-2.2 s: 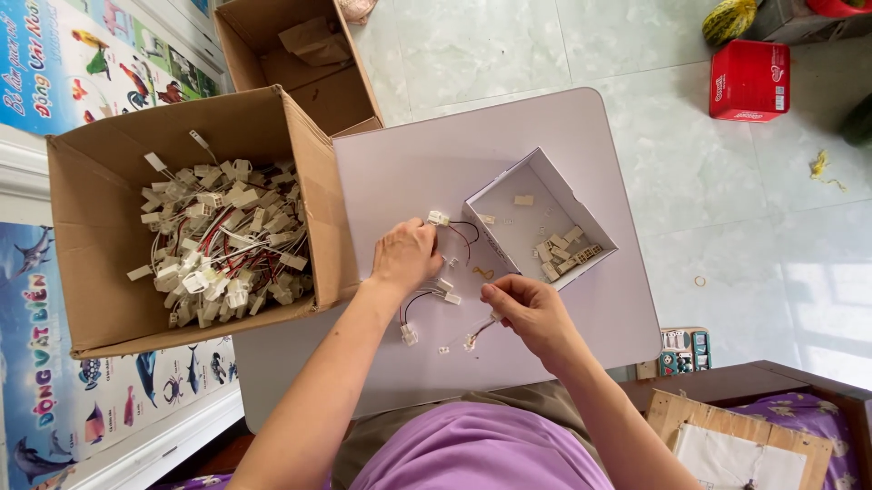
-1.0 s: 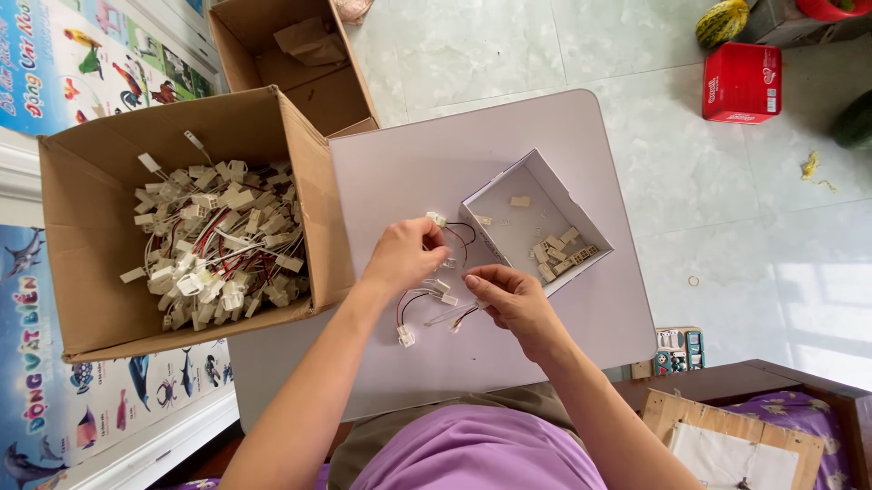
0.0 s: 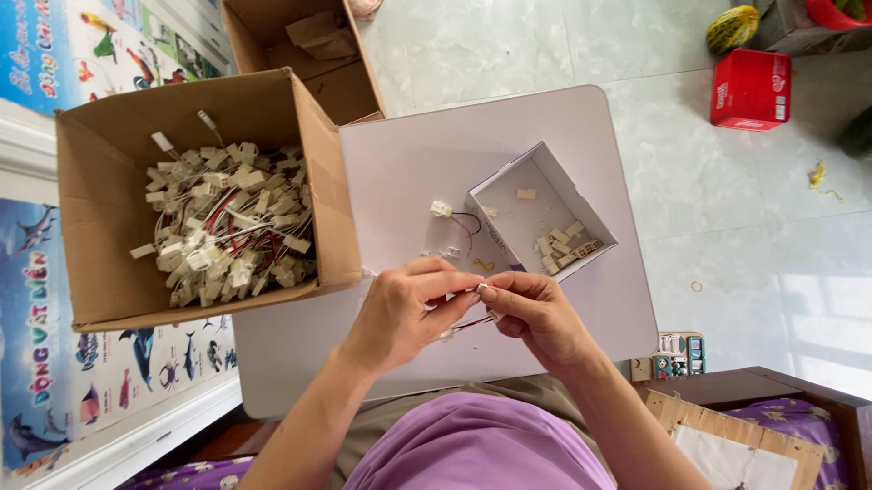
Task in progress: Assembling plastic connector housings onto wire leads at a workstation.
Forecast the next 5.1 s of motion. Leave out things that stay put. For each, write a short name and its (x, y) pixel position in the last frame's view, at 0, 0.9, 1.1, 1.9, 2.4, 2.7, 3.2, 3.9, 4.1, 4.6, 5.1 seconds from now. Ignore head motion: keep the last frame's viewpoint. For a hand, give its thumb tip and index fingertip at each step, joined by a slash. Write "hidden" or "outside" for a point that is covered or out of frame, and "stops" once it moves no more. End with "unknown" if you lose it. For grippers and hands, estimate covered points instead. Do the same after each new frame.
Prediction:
wire harness with white connectors: (470, 321) (467, 307) (466, 294) (473, 293) (237, 214) (208, 233) (208, 233) hidden hidden hidden hidden
red-black wire lead with white plug: (458, 218) (458, 218) (458, 218) (458, 218) (458, 218) (460, 216) (447, 239) (461, 272) (459, 303) (453, 320) (467, 283)
cream plastic connector housing: (526, 193) (526, 193) (526, 193) (526, 193) (524, 199) (501, 225) (453, 281) hidden hidden hidden hidden
left hand: (472, 295)/(478, 282) (466, 304)/(463, 282) (458, 287)/(461, 274) (473, 297)/(476, 276) (244, 199)/(231, 188) (415, 209)/(424, 206) (445, 252)/(454, 253) (472, 277)/(483, 292) (471, 289)/(485, 304) (455, 283)/(475, 298) (469, 280)/(483, 298)
right hand: (490, 289)/(481, 292) (483, 290)/(473, 299) (480, 278)/(471, 286) (499, 271)/(498, 283) (521, 206)/(518, 199) (523, 200)/(519, 193) (473, 272)/(463, 276) (472, 278)/(470, 265) (476, 283)/(475, 278) (468, 291)/(469, 279) (467, 280)/(471, 275)

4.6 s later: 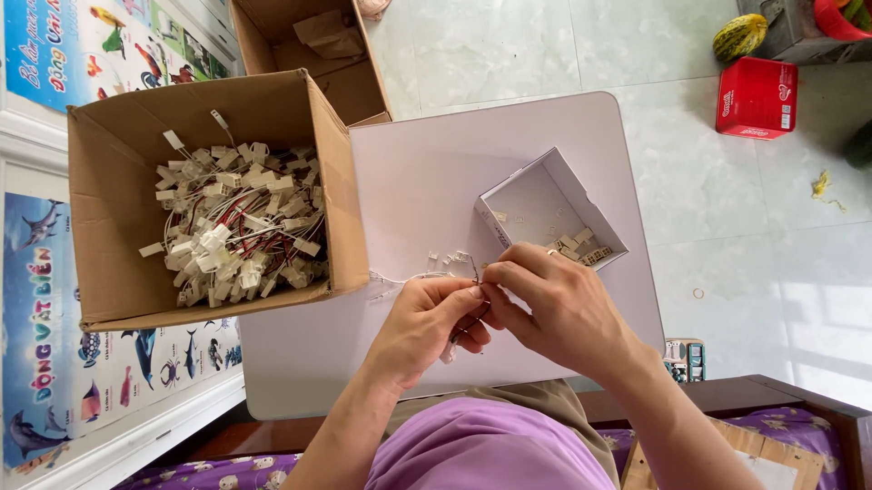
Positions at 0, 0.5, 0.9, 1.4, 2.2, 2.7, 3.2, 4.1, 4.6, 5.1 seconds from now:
red-black wire lead with white plug: (467, 321) (482, 285) (479, 278) (472, 331) (483, 303) (473, 311) (456, 299) (472, 307) stops
cream plastic connector housing: hidden hidden hidden hidden hidden hidden (502, 273) (505, 289) (501, 291) (495, 302)
left hand: (474, 283)/(493, 300) (490, 281)/(502, 299) (486, 279)/(482, 291) (485, 298)/(498, 322) (482, 304)/(493, 325) (473, 289)/(490, 307) (458, 290)/(473, 310) (468, 323)/(454, 338) (467, 330)/(457, 349) (465, 325)/(464, 343)
right hand: (488, 293)/(490, 281) (488, 281)/(492, 276) (490, 277)/(492, 274) (513, 279)/(501, 286) (497, 276)/(487, 278) (504, 272)/(489, 272) (506, 279)/(479, 246) (530, 266)/(500, 276) (525, 271)/(497, 279) (508, 284)/(486, 295)

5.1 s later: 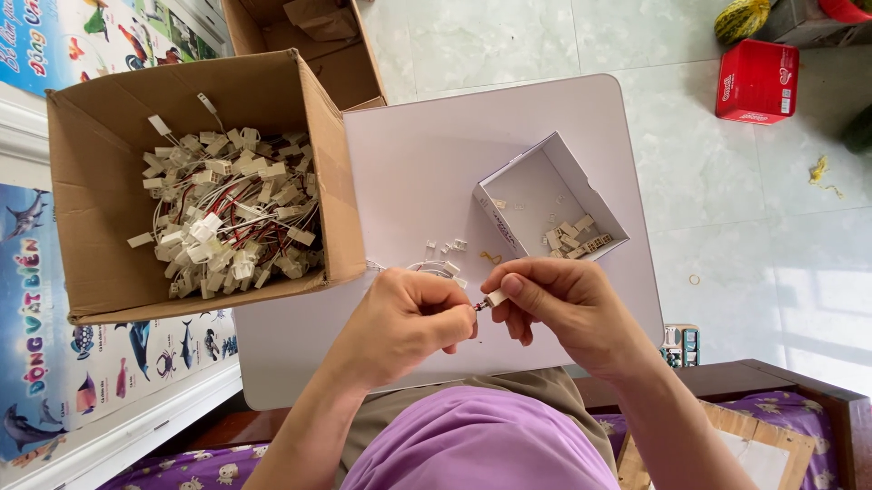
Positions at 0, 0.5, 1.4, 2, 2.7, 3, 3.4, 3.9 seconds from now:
red-black wire lead with white plug: (477, 308) (477, 305) (473, 312) (473, 309) (490, 291) (492, 291) (479, 312) (459, 329)
cream plastic connector housing: (496, 297) (489, 303) (523, 293) (501, 291) (514, 282) (508, 285) (502, 300) hidden
left hand: (465, 320)/(464, 339) (470, 312)/(456, 334) (453, 243)/(444, 243) (489, 278)/(496, 272) (502, 293)/(506, 268) (497, 297)/(500, 274) (445, 271)/(442, 269) (425, 294)/(417, 286)
right hand: (510, 278)/(487, 289) (499, 286)/(477, 297) (532, 273)/(513, 285) (514, 275)/(500, 280) (536, 266)/(528, 270) (524, 270)/(519, 278) (500, 285)/(499, 293) (457, 272)/(465, 266)

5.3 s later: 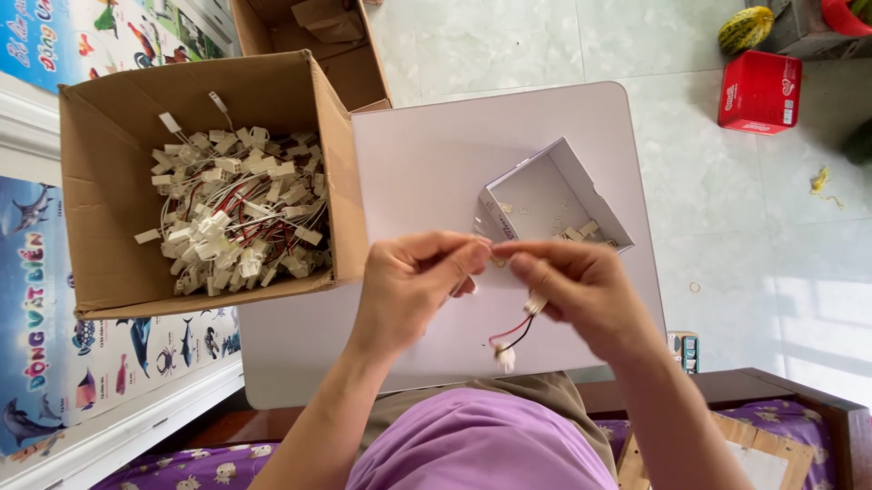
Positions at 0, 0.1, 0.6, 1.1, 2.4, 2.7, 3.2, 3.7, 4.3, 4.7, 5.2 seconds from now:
red-black wire lead with white plug: (511, 339) (504, 332) (509, 334) (515, 341) (501, 322) (506, 313) (513, 301) (518, 290) (482, 269) (475, 267) (496, 267)
white wire lead with small plug: (482, 252) (483, 297) (462, 326) (493, 313) (552, 291) hidden hidden (508, 295) (495, 256) (523, 242) hidden
cream plastic connector housing: (537, 301) (540, 292) (540, 292) (543, 296) (518, 291) (528, 287) (542, 281) (553, 276) (496, 245) (511, 249) (514, 254)
left hand: (477, 247)/(486, 243) (498, 266)/(502, 259) (489, 270)/(502, 276) (496, 277)/(508, 282) (498, 307)/(491, 320) (492, 291)/(485, 310) (487, 283)/(482, 291) (441, 246)/(441, 235) (488, 242)/(500, 229) (502, 261)/(502, 242) (508, 263)/(507, 247)
right hand: (509, 276)/(491, 265) (522, 247)/(503, 244) (522, 248)/(510, 258) (525, 254)/(511, 264) (535, 270)/(515, 274) (507, 281)/(493, 276) (498, 272)/(492, 267) (560, 255)/(547, 260) (508, 241)/(494, 249) (531, 239)/(528, 240) (531, 243)/(534, 247)

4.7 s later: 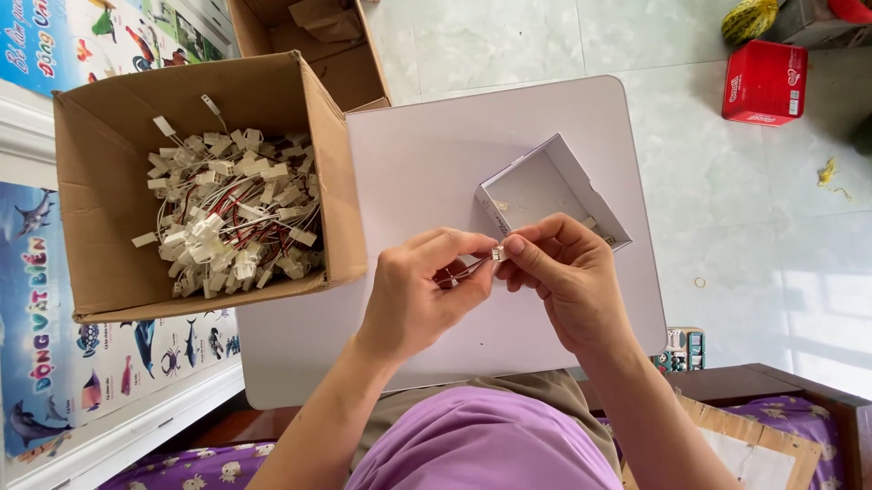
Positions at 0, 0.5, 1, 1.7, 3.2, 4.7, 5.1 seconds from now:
red-black wire lead with white plug: (463, 272) (484, 272) hidden hidden hidden hidden hidden
red-black wire lead with white plug: (405, 311) (405, 311) (405, 311) (405, 311) (424, 304) (391, 410) (400, 419)
cream plastic connector housing: (501, 207) (501, 207) (501, 207) hidden (432, 327) (495, 307) (510, 314)
left hand: (489, 266)/(489, 247) (495, 268)/(493, 252) (500, 267)/(497, 251) (403, 225)/(398, 214) (420, 298)/(428, 300) (461, 333)/(454, 346) (466, 337)/(455, 354)
right hand: (519, 243)/(517, 243) (518, 247)/(522, 250) (512, 243)/(515, 251) (503, 211)/(494, 192) (424, 341)/(431, 341) (509, 313)/(490, 292) (530, 311)/(499, 302)

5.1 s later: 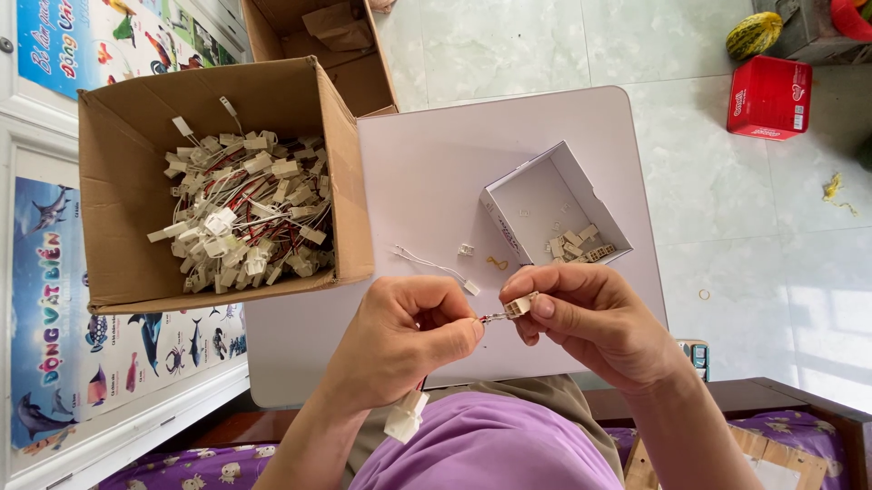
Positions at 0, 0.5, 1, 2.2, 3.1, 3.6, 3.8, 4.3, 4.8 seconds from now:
red-black wire lead with white plug: (420, 387) (426, 384) (433, 371) (476, 315) (451, 294) (478, 283) (473, 297) (481, 348) (480, 348)
white wire lead with small plug: (436, 267) (436, 267) (436, 267) (436, 267) (436, 267) (436, 267) (436, 267) (412, 283) (474, 247)
cream plastic connector housing: (519, 306) (524, 307) (494, 310) (518, 301) (497, 279) (496, 278) (502, 283) (509, 299) (515, 315)
left hand: (476, 327)/(464, 344) (474, 331)/(468, 341) (481, 317)/(476, 336) (468, 253)/(465, 250) (483, 290)/(484, 274) (487, 289)/(490, 271) (474, 277)/(479, 266) (463, 286)/(465, 291) (485, 273)/(487, 277)
right hand: (539, 303)/(509, 295) (538, 303)/(511, 300) (505, 308)/(486, 302) (518, 289)/(510, 296) (519, 269)/(511, 264) (515, 269)/(507, 269) (511, 269)/(503, 277) (473, 300)/(484, 290) (503, 295)/(494, 299)

